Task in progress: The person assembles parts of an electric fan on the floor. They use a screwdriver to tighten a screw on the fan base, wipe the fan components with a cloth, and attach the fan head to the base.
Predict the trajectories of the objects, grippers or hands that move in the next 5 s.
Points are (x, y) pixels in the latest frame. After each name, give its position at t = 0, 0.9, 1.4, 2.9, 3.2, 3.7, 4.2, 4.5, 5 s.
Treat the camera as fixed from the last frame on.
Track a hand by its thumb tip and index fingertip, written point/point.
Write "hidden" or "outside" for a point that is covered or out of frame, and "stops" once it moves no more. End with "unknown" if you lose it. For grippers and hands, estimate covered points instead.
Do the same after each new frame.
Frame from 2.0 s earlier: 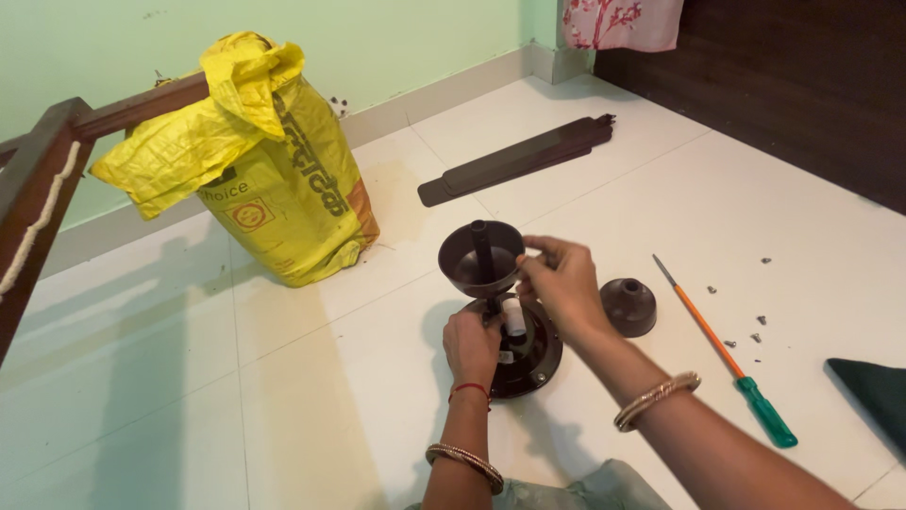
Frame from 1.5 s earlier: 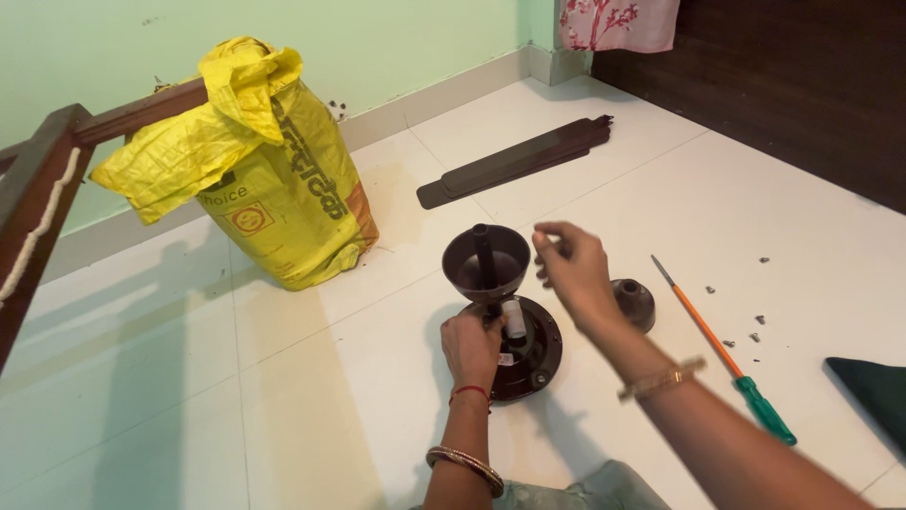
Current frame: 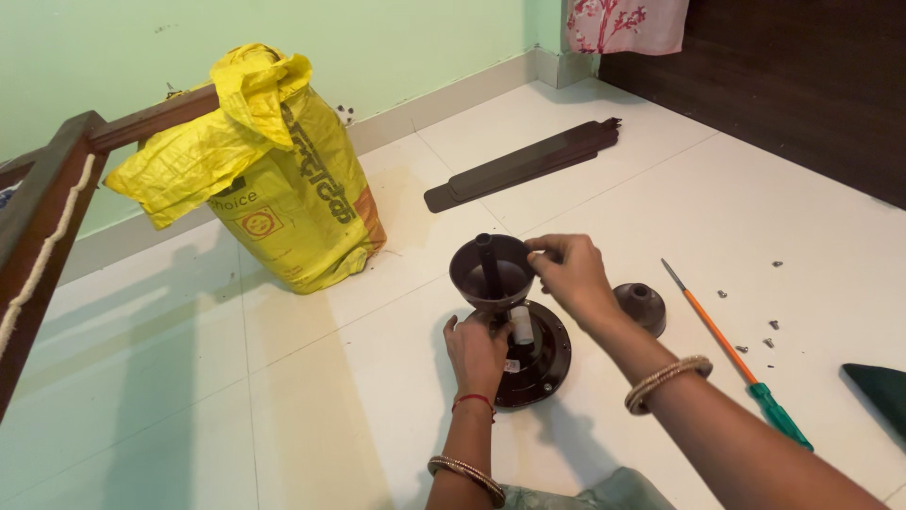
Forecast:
dark brown fan canopy cup: (491, 273) (500, 281) (499, 281) (493, 286) stops
left hand: (509, 324)/(504, 318) (476, 245)/(469, 243) (464, 278)/(453, 281) (467, 247)/(460, 241) (462, 262)/(450, 257) (474, 297)/(457, 298) (468, 256)/(461, 256) (458, 293)/(454, 301) (464, 251)/(454, 246)
right hand: (532, 258)/(530, 247) (491, 248)/(487, 236) (492, 247)/(487, 238) stops

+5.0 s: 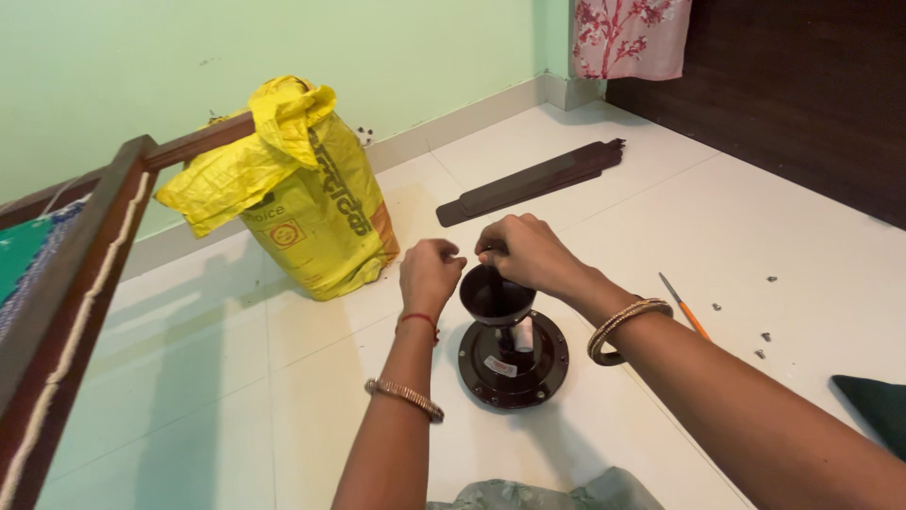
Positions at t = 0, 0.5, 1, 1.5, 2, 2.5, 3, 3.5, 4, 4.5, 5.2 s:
left hand: (465, 260)/(456, 256) (453, 294)/(447, 296) (469, 283)/(454, 285) (458, 282)/(453, 278) (456, 300)/(446, 306) (460, 282)/(458, 277) (473, 316)/(471, 328) (475, 263)/(472, 268) (457, 308)/(455, 314) (472, 267)/(474, 269) (468, 309)/(461, 324)

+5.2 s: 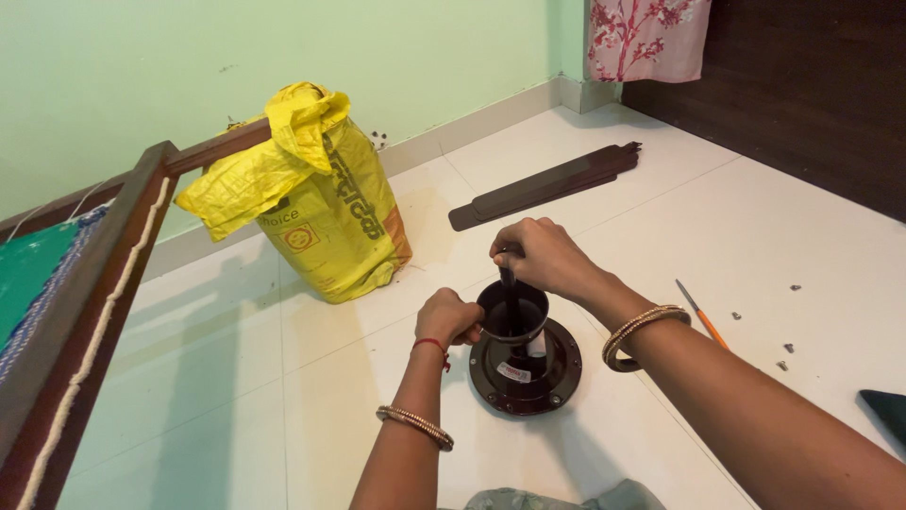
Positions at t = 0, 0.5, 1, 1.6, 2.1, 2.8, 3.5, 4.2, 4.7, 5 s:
left hand: (479, 311)/(472, 325) (478, 284)/(475, 281) (481, 319)/(477, 331) (481, 285)/(482, 281) (476, 309)/(475, 324) (476, 296)/(470, 287) (474, 284)/(483, 276) (469, 297)/(465, 291) (479, 289)/(475, 281) (490, 271)/(488, 277)

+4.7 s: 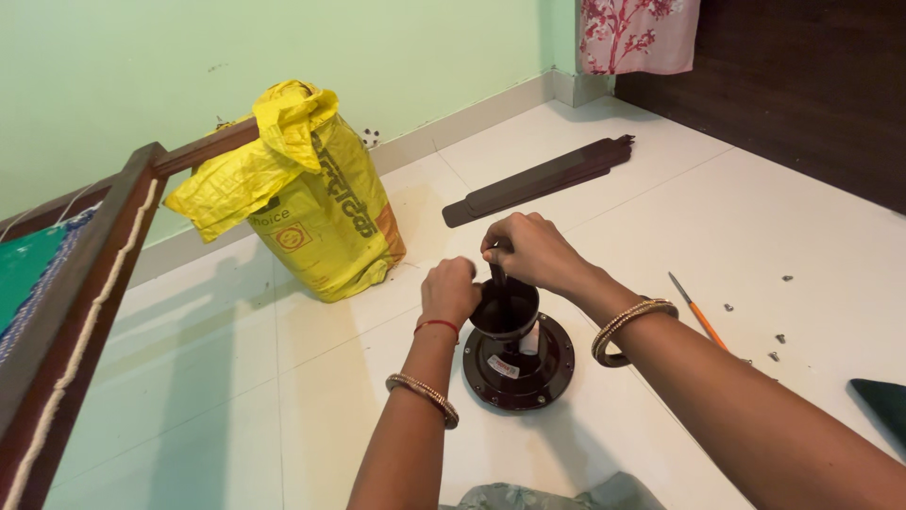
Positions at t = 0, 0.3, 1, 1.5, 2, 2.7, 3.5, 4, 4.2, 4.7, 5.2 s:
left hand: (473, 287)/(469, 279) (484, 269)/(482, 275) (477, 290)/(468, 283) (475, 300)/(470, 290) (470, 297)/(466, 289) (474, 319)/(471, 314) (474, 312)/(470, 302) (474, 312)/(464, 309) (473, 294)/(469, 288) (471, 314)/(461, 312) (514, 287)/(501, 291)
right hand: (490, 255)/(490, 253) (490, 255)/(488, 250) (489, 255)/(490, 253) (493, 254)/(492, 252) (494, 254)/(495, 252) (495, 255)/(496, 254) (492, 254)/(493, 253) (490, 254)/(492, 253) (489, 254)/(492, 252) (488, 257)/(489, 254) (511, 242)/(515, 227)

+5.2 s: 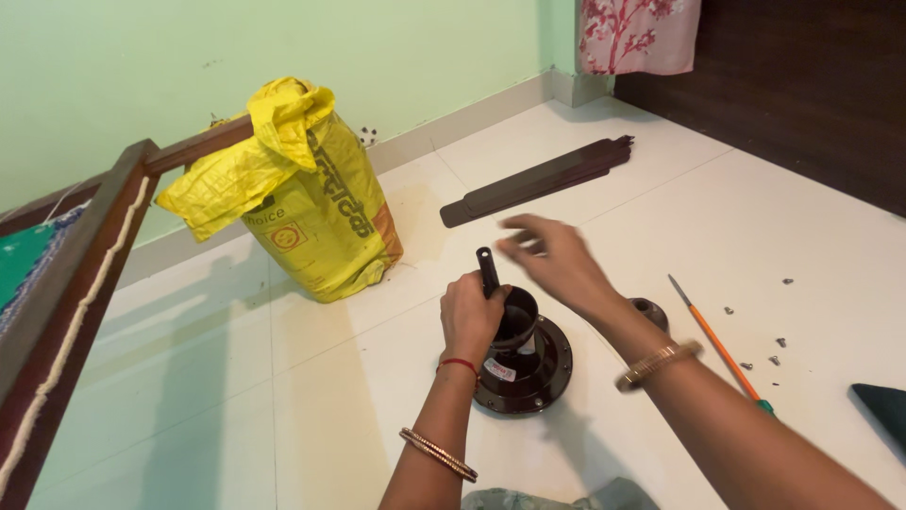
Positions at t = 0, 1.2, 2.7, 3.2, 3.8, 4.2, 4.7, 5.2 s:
dark brown fan motor with downrod: (520, 367) (516, 370) (496, 366) stops
dark brown fan canopy cup: (647, 317) (647, 317) (647, 317) (640, 323) (645, 318) (723, 297) (836, 340) (881, 359)
dark green cloth: (883, 409) (883, 409) (883, 409) (883, 409) (883, 409) (883, 409) (883, 409) outside
left hand: (508, 289)/(495, 294) (511, 291)/(492, 300) (566, 311)/(532, 286) (654, 326)/(617, 289) (674, 329)/(628, 280) (715, 275)/(671, 270) (773, 296)/(784, 306) (824, 312)/(839, 324)
right hand: (505, 245)/(509, 229) (546, 387)/(545, 330) (679, 362)/(676, 318) (663, 340)/(677, 311) (673, 315)/(670, 308) (771, 272)/(746, 269) (894, 313)/(872, 323) outside

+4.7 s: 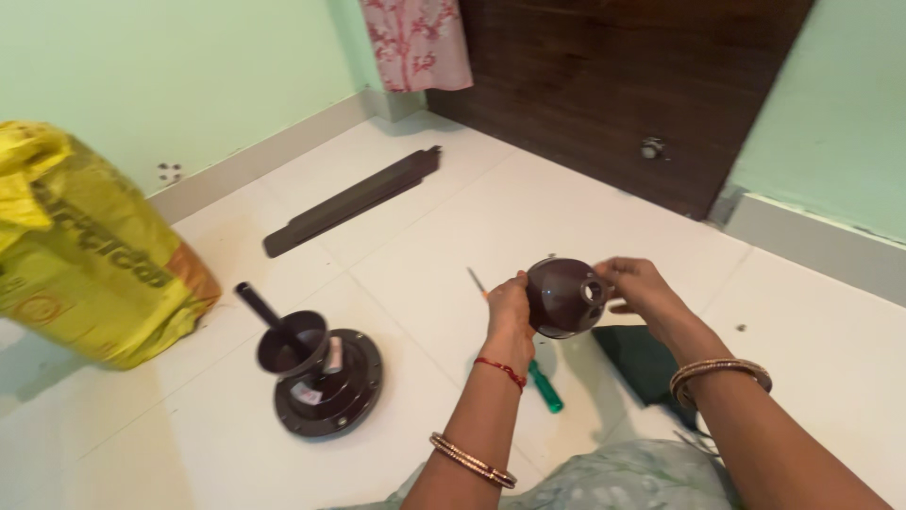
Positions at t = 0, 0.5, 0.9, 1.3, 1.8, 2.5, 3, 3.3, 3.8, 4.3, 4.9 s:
dark brown fan canopy cup: (565, 297) (584, 307) (527, 294) (434, 301) (391, 346) (349, 370) (368, 349) (355, 360) (363, 344) (375, 345) (383, 374)
dark green cloth: (644, 363) (640, 371) (571, 247) (456, 295) (384, 404) (380, 361) (326, 421) (332, 322) (303, 486) (393, 447) (409, 404)
left hand: (520, 272)/(534, 278) (547, 278)/(560, 286) (489, 273)/(506, 278) (419, 279)/(437, 279) (322, 311)/(347, 326) (277, 375)/(341, 344) (308, 338)/(341, 317) (307, 310)/(345, 311) (309, 321)/(342, 317) (327, 322)/(339, 330) (317, 329)/(344, 325)
right hand: (599, 269)/(592, 278) (663, 375)/(644, 348) (584, 270)/(569, 237) (458, 348)/(439, 308) (445, 302)/(419, 309) (468, 272)/(476, 262) (357, 411)/(333, 389) (382, 351)/(368, 337) (345, 404)/(333, 378) (385, 393)/(370, 380) (405, 346)/(414, 340)

